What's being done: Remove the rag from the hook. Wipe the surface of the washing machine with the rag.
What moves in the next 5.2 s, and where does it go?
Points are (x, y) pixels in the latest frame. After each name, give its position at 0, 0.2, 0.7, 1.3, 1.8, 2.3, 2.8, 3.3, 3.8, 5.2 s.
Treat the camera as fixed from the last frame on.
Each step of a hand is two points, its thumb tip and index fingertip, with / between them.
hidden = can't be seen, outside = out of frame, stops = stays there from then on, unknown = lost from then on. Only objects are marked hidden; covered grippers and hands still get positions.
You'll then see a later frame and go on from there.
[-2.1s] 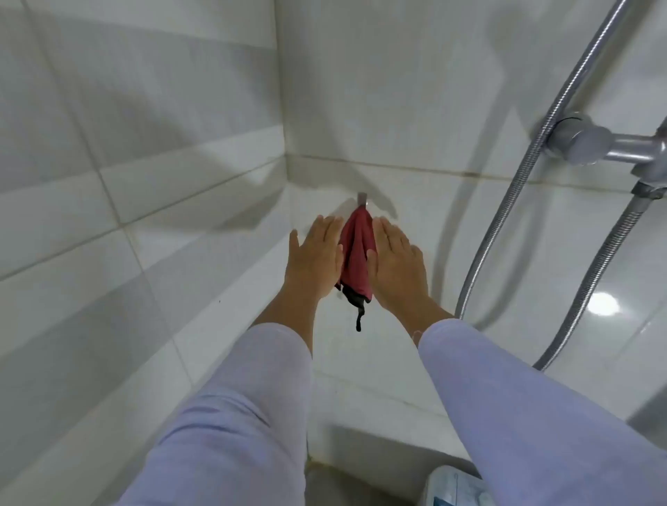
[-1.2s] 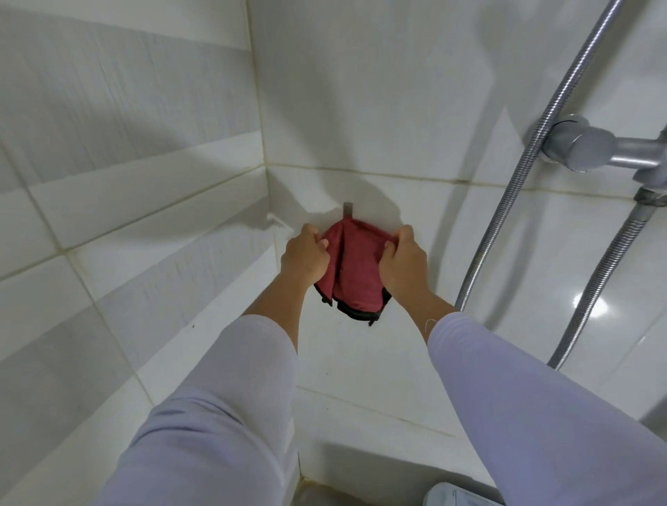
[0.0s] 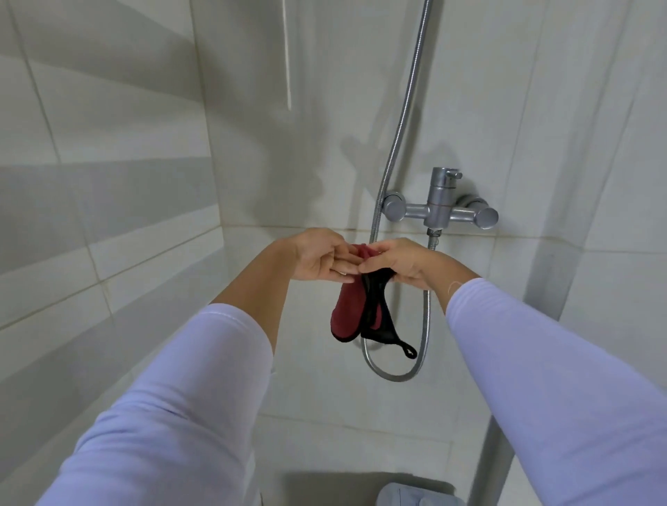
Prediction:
red rag with black trim: (362, 295) (400, 293) (522, 309) (509, 297) (505, 321) (479, 428) (472, 505) outside outside (455, 503)
left hand: (342, 257)/(359, 259) (381, 246)/(390, 248) (510, 306)/(512, 307) (515, 287)/(524, 283) (472, 316)/(494, 313) (466, 416)/(469, 412) (457, 492)/(468, 474) outside/(487, 497) (460, 497)/(456, 480) outside/(425, 484)
right hand: (358, 272)/(354, 259) (422, 268)/(394, 248) (547, 269)/(524, 255) (523, 291)/(498, 311) (528, 328)/(512, 316) (510, 424)/(494, 427) outside outside outside outside/(455, 496)

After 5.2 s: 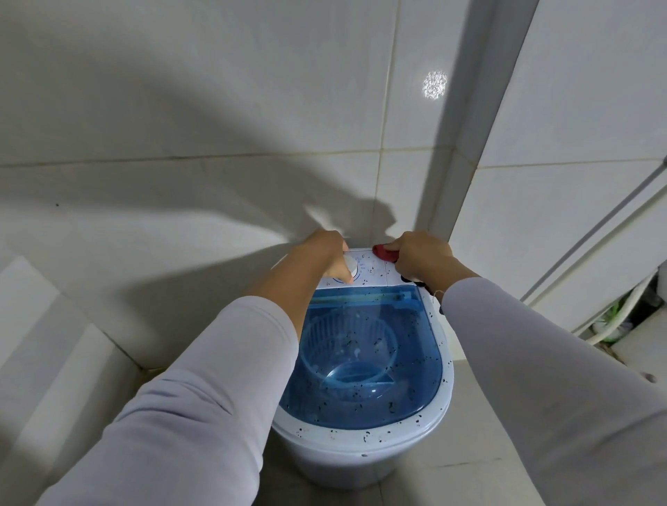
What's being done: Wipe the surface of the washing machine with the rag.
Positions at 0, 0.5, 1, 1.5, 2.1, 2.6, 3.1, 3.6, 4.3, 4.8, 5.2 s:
red rag with black trim: (388, 254) (398, 277) (408, 283) (413, 257) (421, 279) (428, 301) (437, 321) (446, 342) (451, 374) (447, 392) (442, 399)
left hand: (351, 281)/(343, 244) (353, 280)/(341, 245) (356, 280)/(344, 244) (356, 280)/(344, 243) (360, 279)/(345, 242) (365, 305)/(341, 250) (374, 328)/(350, 258) (374, 330)/(349, 267) (369, 329)/(337, 262) (341, 374)/(316, 290) (340, 396)/(318, 304)
right hand: (404, 259)/(388, 246) (400, 276)/(388, 268) (424, 282)/(396, 277) (424, 260)/(407, 251) (417, 276)/(417, 284) (415, 292)/(429, 306) (423, 313)/(439, 328) (428, 337)/(444, 349) (433, 366)/(455, 381) (431, 386)/(455, 397) (424, 396)/(450, 398)

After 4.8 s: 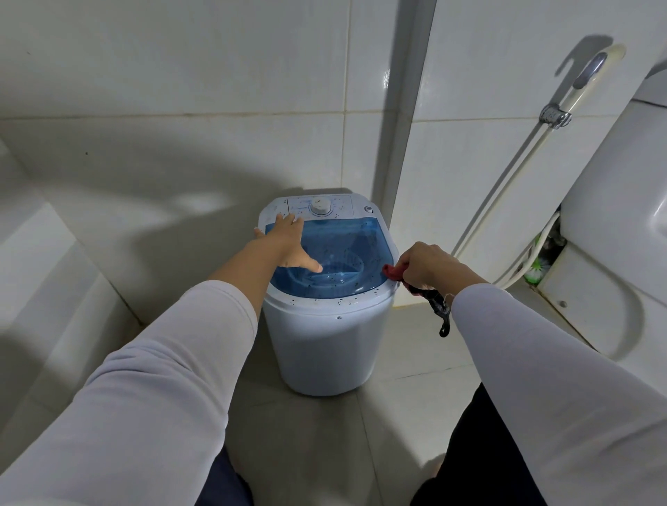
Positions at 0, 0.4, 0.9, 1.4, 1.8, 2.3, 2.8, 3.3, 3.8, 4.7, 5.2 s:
red rag with black trim: (395, 273) (391, 278) (379, 287) (356, 296) (336, 300) (323, 303) (366, 288) (363, 221) (305, 258) (304, 296) (274, 287)
left hand: (321, 269)/(299, 216) (320, 285)/(301, 226) (321, 285)/(302, 225) (321, 285)/(297, 228) (321, 284)/(296, 227) (322, 285)/(295, 227) (320, 276)/(284, 232) (331, 292)/(254, 272) (334, 294)/(247, 295) (345, 297)/(273, 293) (345, 298)/(272, 287)
right hand: (384, 268)/(401, 279) (379, 274)/(398, 280) (369, 285)/(386, 287) (354, 301)/(360, 299) (336, 305)/(340, 299) (322, 308)/(324, 296) (372, 285)/(350, 294) (347, 214)/(368, 229) (312, 253)/(293, 265) (317, 298)/(313, 310) (285, 291)/(279, 304)

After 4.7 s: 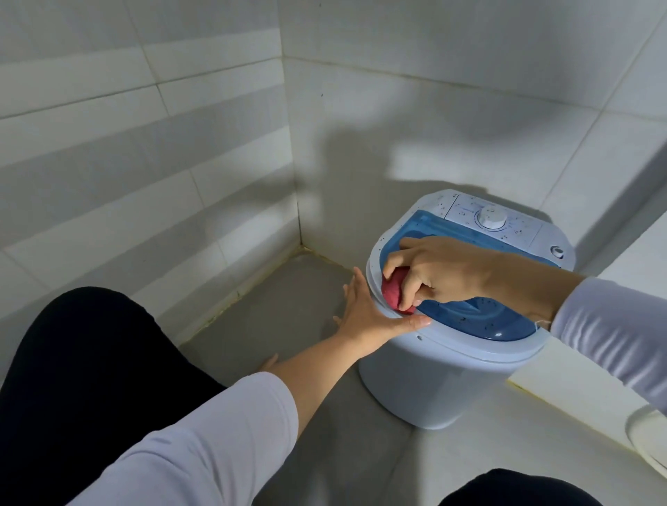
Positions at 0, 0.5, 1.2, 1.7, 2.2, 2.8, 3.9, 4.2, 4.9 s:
red rag with black trim: (396, 290) (376, 265) (391, 209) (379, 232) (386, 224) (402, 209) (412, 203) (422, 198) (437, 192)
left hand: (437, 320)/(377, 272) (435, 321)/(380, 266) (395, 276)/(346, 245) (396, 253)/(355, 215) (398, 258)/(361, 214) (398, 262)/(364, 216) (410, 228)/(385, 186) stops
right hand: (408, 302)/(397, 309) (384, 275)/(371, 283) (397, 211)/(383, 213) (381, 235)/(373, 237) (393, 227)/(385, 232) (414, 208)/(401, 212) (424, 201)/(411, 212) (435, 191)/(421, 202) (442, 185)/(428, 191)

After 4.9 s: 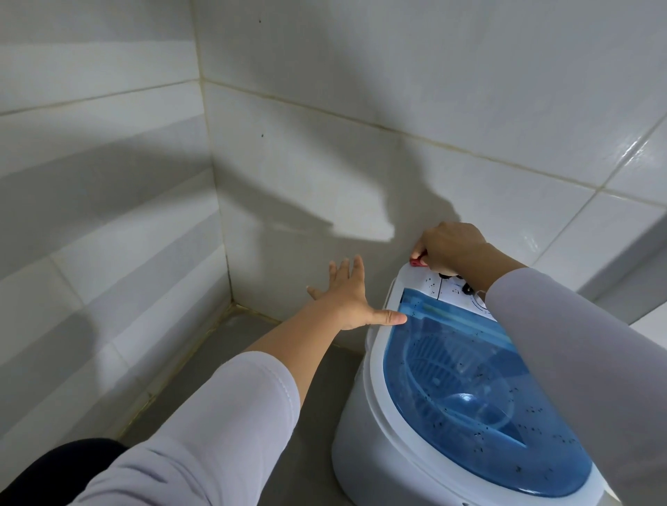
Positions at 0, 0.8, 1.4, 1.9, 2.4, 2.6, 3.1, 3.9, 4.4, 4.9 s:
red rag with black trim: (420, 262) (415, 291) (507, 266) (483, 253) (454, 266) (451, 269) (459, 291) (481, 275) (506, 286) (514, 313)
left hand: (403, 319)/(356, 254) (403, 317)/(356, 252) (403, 280)/(391, 236) (409, 279)/(403, 239) (409, 278)/(403, 239) (409, 279)/(403, 238) (408, 279)/(400, 236) stops
right hand: (428, 255)/(408, 259) (410, 288)/(404, 291) (492, 253)/(475, 254) (478, 250)/(473, 244) (453, 260)/(462, 258) (454, 264)/(458, 262) (461, 290)/(441, 290) (485, 270)/(468, 271) (507, 284)/(496, 282) (510, 302)/(525, 306)

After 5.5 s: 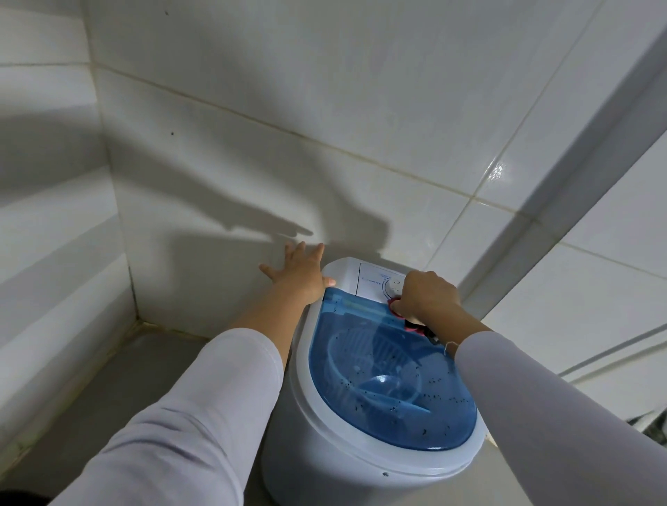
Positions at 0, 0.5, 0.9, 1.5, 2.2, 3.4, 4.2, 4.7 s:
red rag with black trim: (401, 311) (382, 271) (374, 262) (412, 264) (394, 281) (358, 275) (319, 303) (322, 303)
left hand: (332, 277)/(320, 239) (332, 278)/(317, 240) (332, 277)/(318, 239) (331, 278)/(316, 236) (327, 289)/(313, 248) (324, 341)/(294, 283) (323, 344)/(285, 289) (322, 345)/(284, 288)
right hand: (398, 300)/(407, 296) (360, 256)/(373, 261) (387, 257)/(372, 263) (413, 261)/(403, 255) (399, 276)/(391, 271) (359, 289)/(351, 261) (332, 301)/(312, 283) (342, 306)/(313, 284)

